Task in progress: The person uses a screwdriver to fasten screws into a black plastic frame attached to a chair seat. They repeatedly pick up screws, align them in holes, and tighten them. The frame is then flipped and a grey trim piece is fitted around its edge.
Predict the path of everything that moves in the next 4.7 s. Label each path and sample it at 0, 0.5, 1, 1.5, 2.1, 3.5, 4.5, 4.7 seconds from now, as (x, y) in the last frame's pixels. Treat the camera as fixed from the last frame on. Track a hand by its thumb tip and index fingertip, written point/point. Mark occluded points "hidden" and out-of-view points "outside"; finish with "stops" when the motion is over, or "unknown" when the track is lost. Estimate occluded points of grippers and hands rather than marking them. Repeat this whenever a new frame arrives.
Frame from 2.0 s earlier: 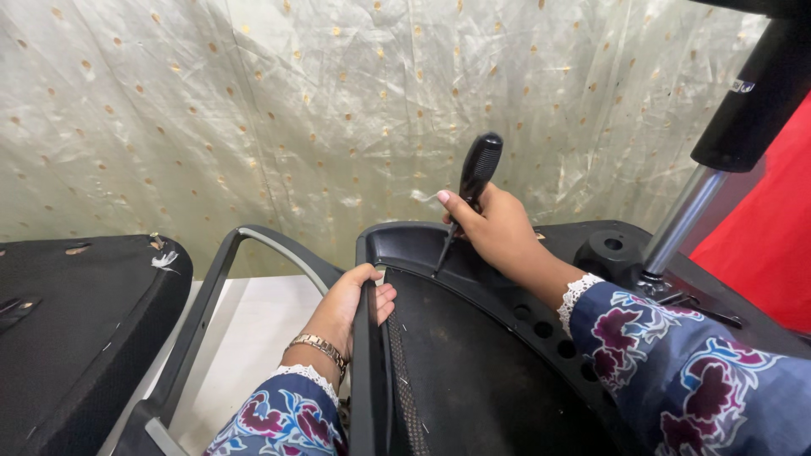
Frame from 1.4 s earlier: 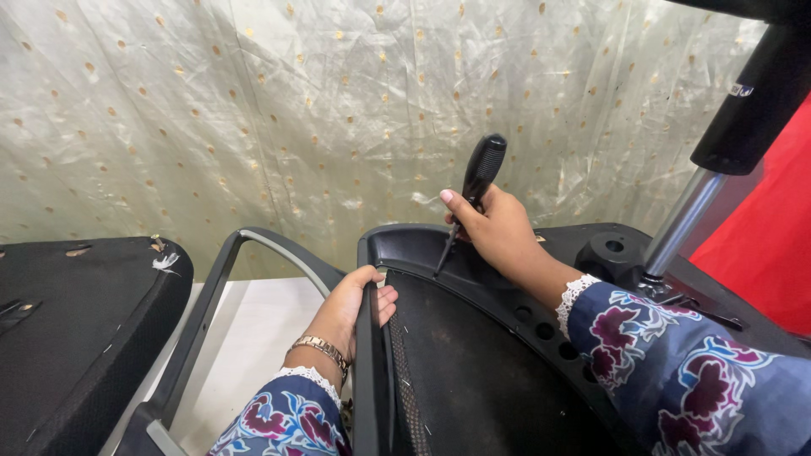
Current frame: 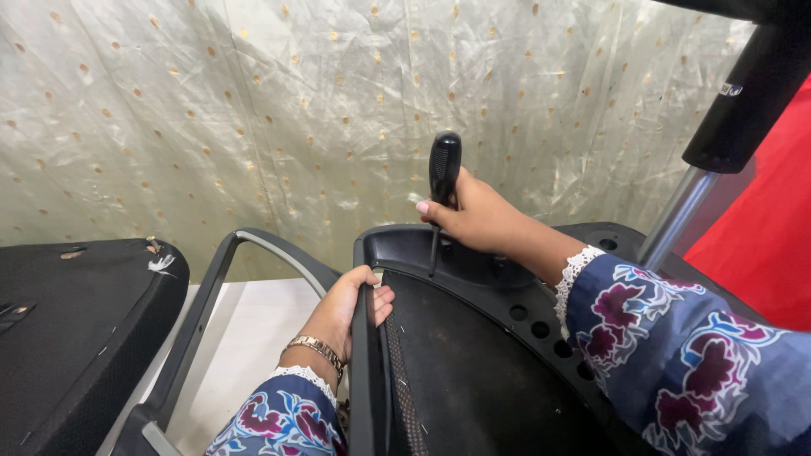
left hand: (374, 275)/(384, 286) (373, 275)/(382, 286) (374, 275)/(384, 287) (376, 275)/(383, 285) (376, 276)/(384, 284) (375, 275)/(382, 284) (410, 240)/(400, 255) (402, 251)/(401, 269)
right hand: (420, 207)/(438, 192) (428, 205)/(433, 183) (435, 207)/(442, 184) (421, 206)/(422, 182) (426, 207)/(426, 182) (426, 209)/(426, 177) (426, 214)/(438, 191) (426, 216)/(435, 192)

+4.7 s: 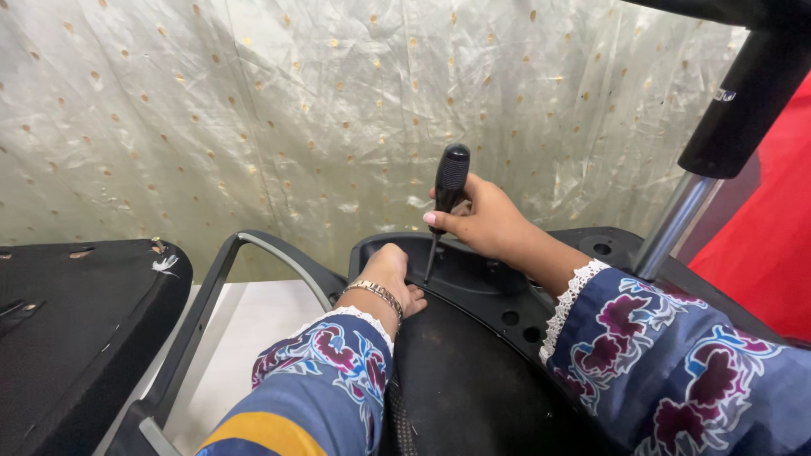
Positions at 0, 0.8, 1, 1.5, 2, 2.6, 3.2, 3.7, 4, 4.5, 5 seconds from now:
black-handled screwdriver: (444, 203) (439, 202) (441, 198) (441, 196) (434, 193) (431, 200) (425, 198) (425, 195) (425, 202) stops
left hand: (405, 254)/(404, 272) (404, 252)/(405, 280) (402, 255)/(422, 286) (450, 287)/(452, 287) (462, 292)/(448, 306) (458, 295)/(444, 300) (455, 293)/(439, 297) (456, 294)/(437, 298) (451, 294)/(431, 296) (454, 295)/(432, 293) (457, 296)/(438, 301)
right hand: (429, 219)/(438, 196) (424, 218)/(430, 194) (426, 216)/(432, 192) (423, 211)/(431, 185) (423, 213)/(426, 187) (411, 216)/(421, 200) (411, 222)/(426, 197) (410, 213)/(418, 190) (406, 220)/(415, 199) (410, 225)/(419, 200) (414, 226)/(424, 204)

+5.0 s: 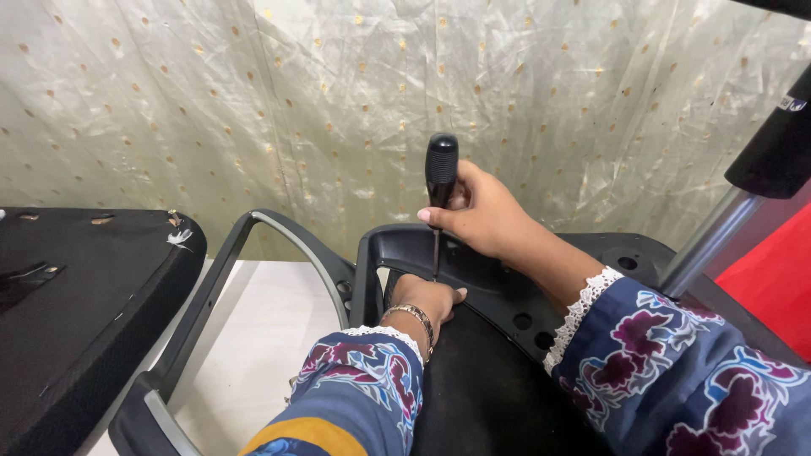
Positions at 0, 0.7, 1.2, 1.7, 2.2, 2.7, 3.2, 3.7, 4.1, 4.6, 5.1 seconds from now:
black-handled screwdriver: (440, 196) (444, 200) (468, 181) (512, 185) (520, 189) (524, 194) (502, 242) (504, 244) (506, 244) (520, 239) (512, 223)
small black screw: (435, 277) (434, 275) (436, 265) (444, 268) (435, 267) (406, 269) (287, 352) (282, 388) hidden hidden hidden
left hand: (464, 292)/(444, 296) (461, 291)/(440, 290) (460, 288)/(438, 283) (459, 292)/(444, 306) (440, 275)/(433, 267) (406, 272)/(400, 267) (291, 348)/(287, 354) (288, 381)/(270, 393) (297, 295)/(295, 314) (366, 252)/(365, 270) (355, 240)/(363, 262)
right hand: (426, 217)/(437, 195) (423, 217)/(431, 190) (451, 192)/(459, 161) (492, 187)/(505, 163) (503, 184)/(514, 168) (509, 189)/(516, 173) (486, 236)/(494, 232) (490, 240)/(498, 234) (493, 237)/(499, 235) (509, 226)/(512, 226) (499, 206)/(500, 213)

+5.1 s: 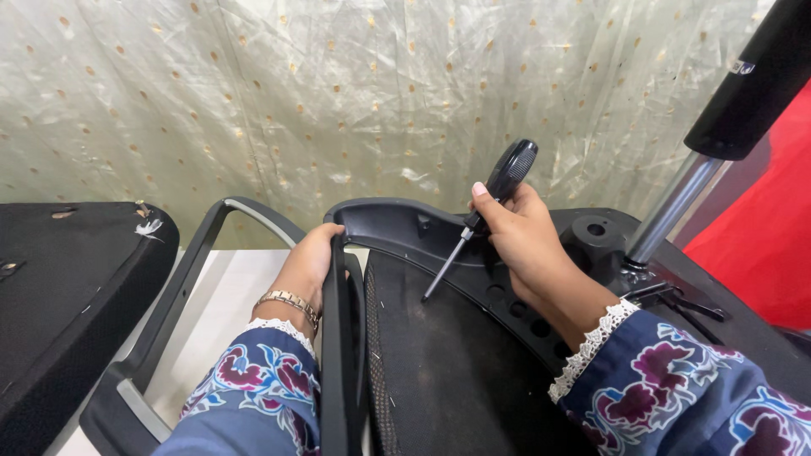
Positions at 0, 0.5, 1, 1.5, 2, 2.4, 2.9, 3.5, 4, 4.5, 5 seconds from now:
black-handled screwdriver: (489, 203) (493, 205) (442, 181) (420, 174) (396, 168) (376, 165) (378, 166) (365, 168) (352, 170) (370, 168) (375, 166)
left hand: (336, 226)/(344, 248) (355, 240)/(375, 251) (352, 227)/(376, 256) (357, 231)/(378, 259) (363, 231)/(383, 259) (365, 231)/(386, 260) (361, 233)/(382, 262) stops
right hand: (476, 186)/(477, 193) (479, 189)/(487, 196) (427, 169)/(448, 166) (398, 169)/(426, 158) (372, 169)/(407, 150) (352, 179)/(377, 151) (361, 179)/(375, 163) (353, 192)/(355, 170) (342, 198)/(349, 163) (351, 195)/(374, 180) (352, 193)/(370, 173)

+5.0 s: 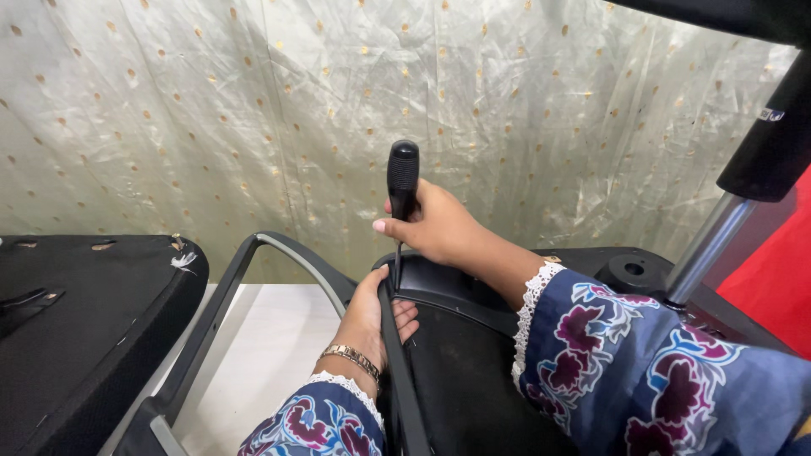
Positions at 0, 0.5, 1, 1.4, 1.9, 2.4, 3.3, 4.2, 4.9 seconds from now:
right hand: (380, 228)/(397, 210) (385, 221)/(398, 208) (384, 224)/(399, 210) (390, 218)/(398, 196) (383, 216)/(390, 201) (385, 210)/(393, 191) (385, 223)/(383, 194) (380, 224)/(382, 189) (381, 220)/(400, 204)

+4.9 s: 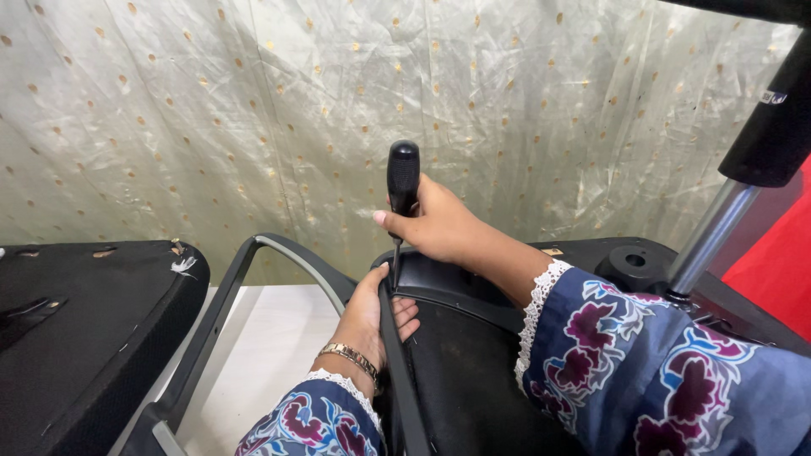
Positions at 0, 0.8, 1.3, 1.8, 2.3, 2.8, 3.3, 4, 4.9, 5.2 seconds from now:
black-handled screwdriver: (402, 204) (470, 193) (521, 192) (569, 211) (592, 265) (570, 273) (572, 274) (587, 267) (622, 250) (638, 261)
black plastic armrest frame with holes: (485, 312) (507, 319) (510, 320) (510, 320) (510, 320) (510, 320) (510, 320) (510, 320) (522, 314) (531, 320)
small black screw: (394, 290) (415, 279) (429, 279) (444, 307) (331, 350) (306, 396) hidden hidden hidden hidden
left hand: (383, 263)/(402, 297) (379, 268)/(368, 301) (438, 297)/(412, 256) (439, 315)/(439, 297) (332, 353)/(330, 333) (290, 406)/(299, 398) (313, 396)/(314, 393) (466, 349)/(461, 340) (416, 321)/(410, 276) (537, 334)/(499, 288)
right hand: (378, 219)/(396, 202) (442, 190)/(458, 183) (491, 185)/(503, 184) (543, 201)/(544, 202) (565, 254)/(564, 255) (548, 263)/(548, 264) (553, 263)/(552, 262) (566, 255)/(561, 257) (599, 239)/(602, 235) (599, 283)/(606, 261)

